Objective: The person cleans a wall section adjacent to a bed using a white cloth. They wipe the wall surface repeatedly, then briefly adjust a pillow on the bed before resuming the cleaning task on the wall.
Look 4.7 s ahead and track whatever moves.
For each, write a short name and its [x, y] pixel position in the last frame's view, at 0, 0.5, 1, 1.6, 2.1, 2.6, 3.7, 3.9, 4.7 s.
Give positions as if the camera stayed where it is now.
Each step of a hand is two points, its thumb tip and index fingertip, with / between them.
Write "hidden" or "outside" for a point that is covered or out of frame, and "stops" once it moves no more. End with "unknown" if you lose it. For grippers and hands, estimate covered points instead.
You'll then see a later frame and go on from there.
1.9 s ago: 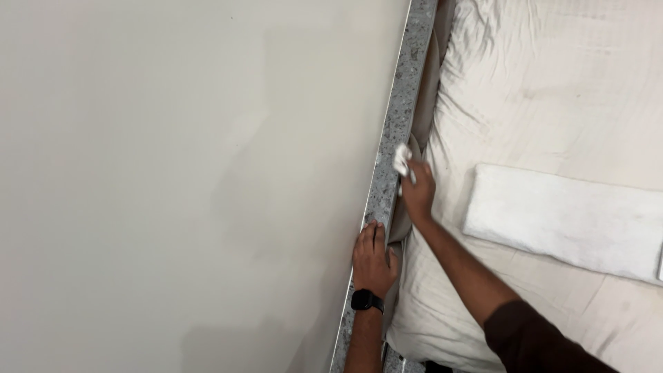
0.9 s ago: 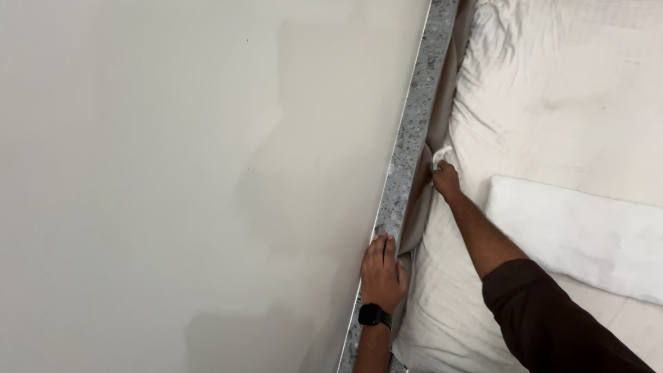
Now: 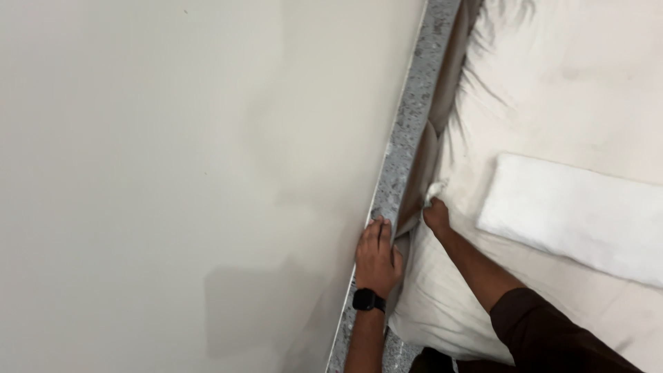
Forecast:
small white cloth: [434, 192] [397, 218] [391, 249] [379, 265] [368, 249] [374, 238] [375, 238] [366, 270] [394, 198]
left hand: [392, 248]/[386, 221] [389, 252]/[380, 226] [393, 253]/[380, 228] [373, 303]/[369, 275] [382, 323]/[377, 306] [386, 323]/[380, 306] [390, 316]/[375, 290] [391, 310]/[374, 284] [391, 312]/[378, 289]
right hand: [426, 207]/[429, 200] [398, 235]/[398, 227] [385, 283]/[382, 267] [387, 280]/[387, 276] [374, 255]/[371, 250] [379, 255]/[380, 250] [389, 245]/[379, 241] [380, 270]/[370, 268] [406, 208]/[397, 192]

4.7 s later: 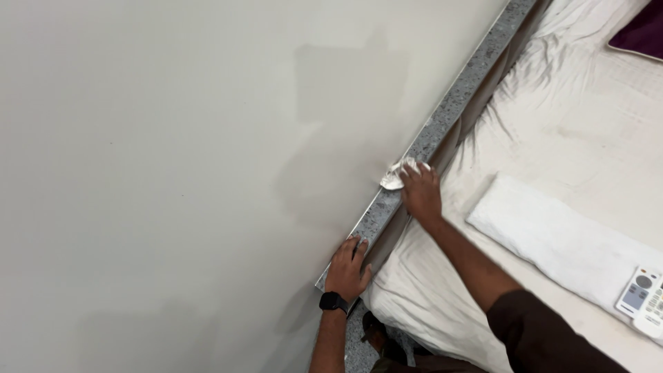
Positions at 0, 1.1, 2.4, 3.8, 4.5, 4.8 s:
small white cloth: [397, 175] [407, 154] [373, 201] [350, 266] [356, 282] [358, 278]
left hand: [368, 266]/[364, 241] [370, 266]/[365, 242] [369, 268]/[363, 243] [335, 293]/[338, 268] stops
right hand: [404, 185]/[400, 171] [413, 157]/[405, 155] [382, 210]/[374, 202] [348, 276]/[353, 267] [352, 287]/[357, 281] [354, 282]/[360, 276]

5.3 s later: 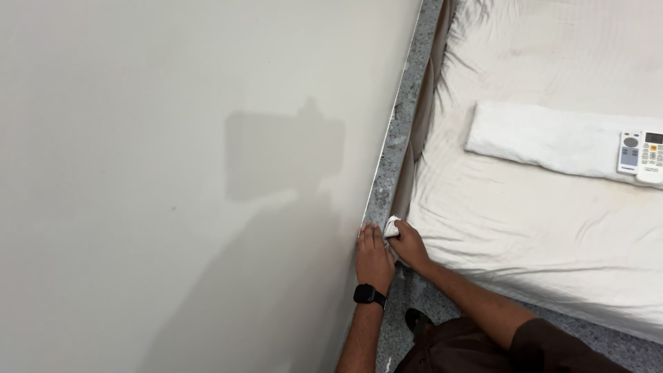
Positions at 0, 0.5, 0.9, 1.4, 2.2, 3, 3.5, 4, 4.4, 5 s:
small white cloth: [392, 227] [394, 204] [405, 181] [413, 155] [413, 142] [410, 156] [411, 160] [414, 148] [414, 144] [411, 167]
left hand: [386, 248]/[375, 226] [388, 243]/[376, 222] [393, 222]/[387, 211] [397, 214]/[390, 202] stops
right hand: [390, 237]/[391, 229] [389, 210]/[396, 197] [399, 187]/[400, 181] [409, 159]/[415, 145] [412, 151]/[412, 143] [410, 164]/[411, 153] [410, 168]/[411, 149] [413, 157]/[414, 145] [414, 153]/[414, 138] [413, 175]/[412, 160]

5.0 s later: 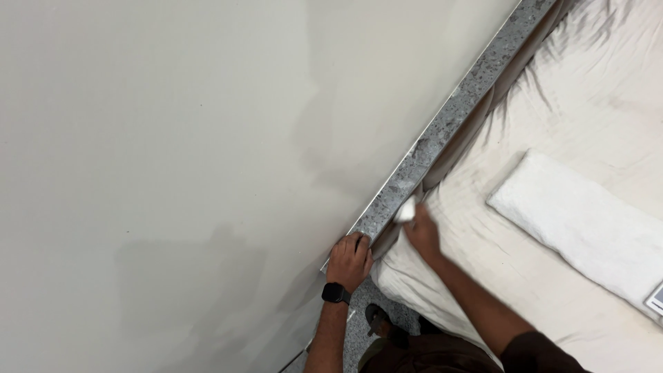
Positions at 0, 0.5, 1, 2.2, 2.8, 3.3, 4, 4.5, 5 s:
small white cloth: [406, 210] [397, 222] [404, 215] [436, 184] [437, 188] [441, 196] [430, 209] [420, 186] [392, 176]
right hand: [404, 220]/[411, 204] [399, 233]/[404, 212] [402, 226]/[406, 213] [429, 186]/[432, 184] [431, 195]/[434, 191] [433, 204]/[435, 200] [418, 214]/[424, 205] [414, 193]/[419, 190] [401, 189]/[393, 178]

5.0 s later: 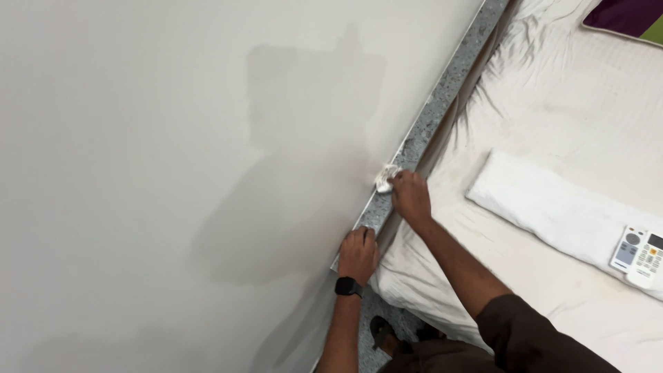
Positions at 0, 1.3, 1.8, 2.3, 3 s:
small white cloth: [386, 178] [372, 186] [384, 168] [401, 149] [400, 155]
left hand: [375, 245]/[371, 230] [381, 257]/[370, 222] [391, 250]/[369, 216] [404, 241]/[377, 211] [412, 239]/[384, 209]
right hand: [397, 188]/[388, 179] [381, 198]/[371, 190] [392, 183]/[383, 176] [409, 162]/[403, 159] [411, 157]/[416, 156]

